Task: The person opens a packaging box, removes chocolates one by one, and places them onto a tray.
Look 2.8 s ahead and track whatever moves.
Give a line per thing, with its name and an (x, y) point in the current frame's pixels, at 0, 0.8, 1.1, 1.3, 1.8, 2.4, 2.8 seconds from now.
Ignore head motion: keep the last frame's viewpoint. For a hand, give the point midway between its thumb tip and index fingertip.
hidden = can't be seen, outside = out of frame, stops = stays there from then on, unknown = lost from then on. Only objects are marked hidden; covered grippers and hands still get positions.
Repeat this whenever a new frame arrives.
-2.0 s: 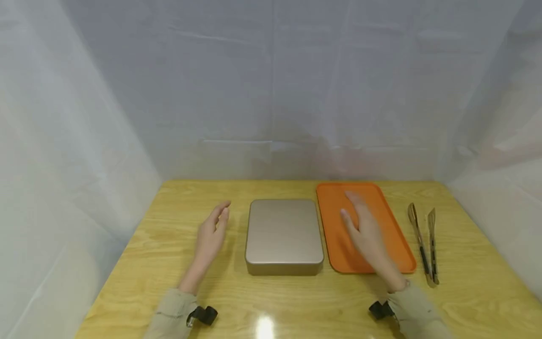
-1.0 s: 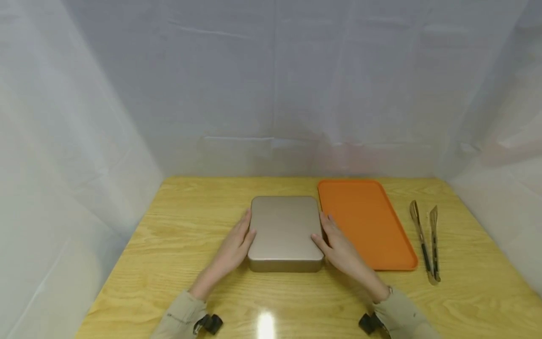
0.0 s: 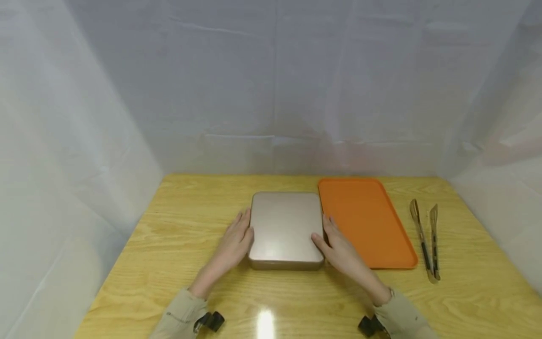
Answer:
square metal tin lid: (286, 226) (287, 223) (288, 217) (289, 214) (284, 220) (285, 214) (281, 200)
left hand: (244, 215) (242, 213) (240, 208) (240, 205) (241, 208) (241, 205) (237, 204)
right hand: (311, 221) (313, 222) (316, 215) (316, 212) (310, 210) (315, 205) (311, 205)

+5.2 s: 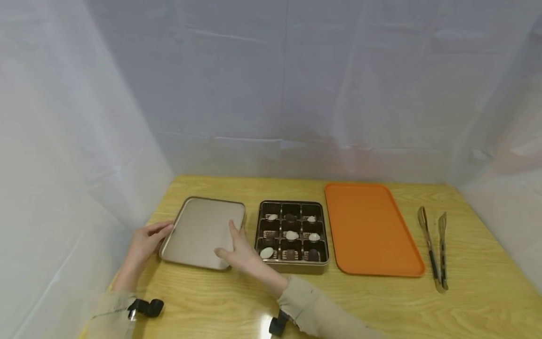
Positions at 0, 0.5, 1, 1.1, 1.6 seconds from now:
left hand: (171, 222) (173, 229) (172, 229) (171, 226) (195, 210)
right hand: (220, 230) (218, 235) (214, 236) (213, 235) (235, 223)

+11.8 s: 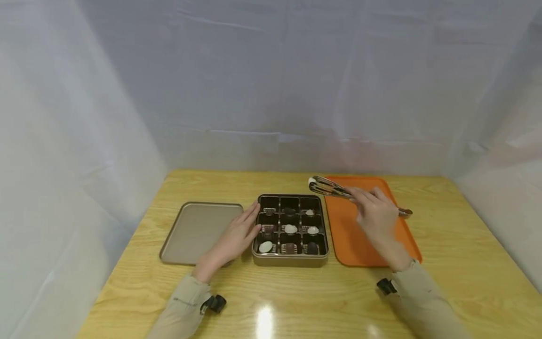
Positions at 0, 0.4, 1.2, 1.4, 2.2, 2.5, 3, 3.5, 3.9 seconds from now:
metal tongs: (357, 196) (393, 209) (393, 212) (390, 208) (381, 200) (384, 199) (379, 202) (367, 200) (355, 203)
white oval chocolate: (313, 181) (349, 189) (348, 201) (346, 197) (343, 192) (342, 192) (342, 192) (342, 192) hidden
right hand: (340, 189) (372, 200) (373, 209) (371, 206) (363, 196) (366, 195) (359, 196) (350, 196) (336, 198)

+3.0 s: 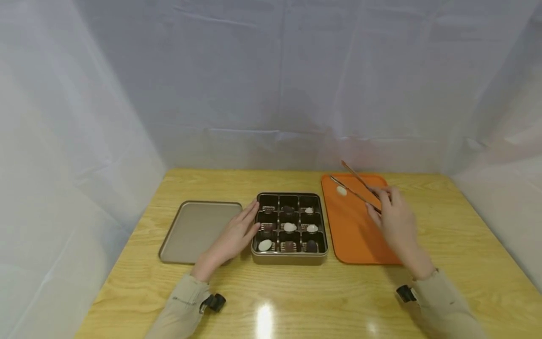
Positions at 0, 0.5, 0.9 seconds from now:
metal tongs: (378, 200) (366, 198) (354, 201)
right hand: (358, 194) (349, 194) (335, 196)

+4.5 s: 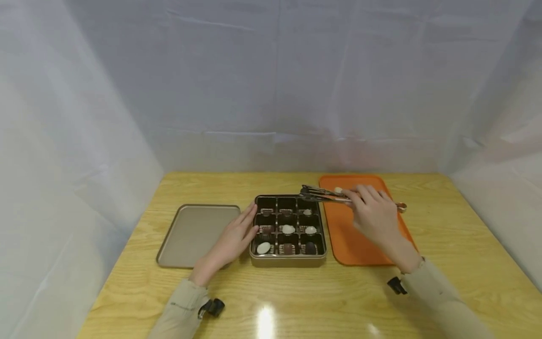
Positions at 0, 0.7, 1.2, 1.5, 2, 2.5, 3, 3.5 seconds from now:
metal tongs: (351, 199) (402, 204) (402, 201) (396, 198) (397, 197) (398, 194) (381, 202) (355, 197)
dark round chocolate: (305, 192) (355, 187) (362, 191) (359, 192) (357, 193) (356, 194) (356, 194) hidden
right hand: (336, 193) (385, 198) (384, 198) (379, 197) (380, 195) (382, 188) (365, 195) (339, 195)

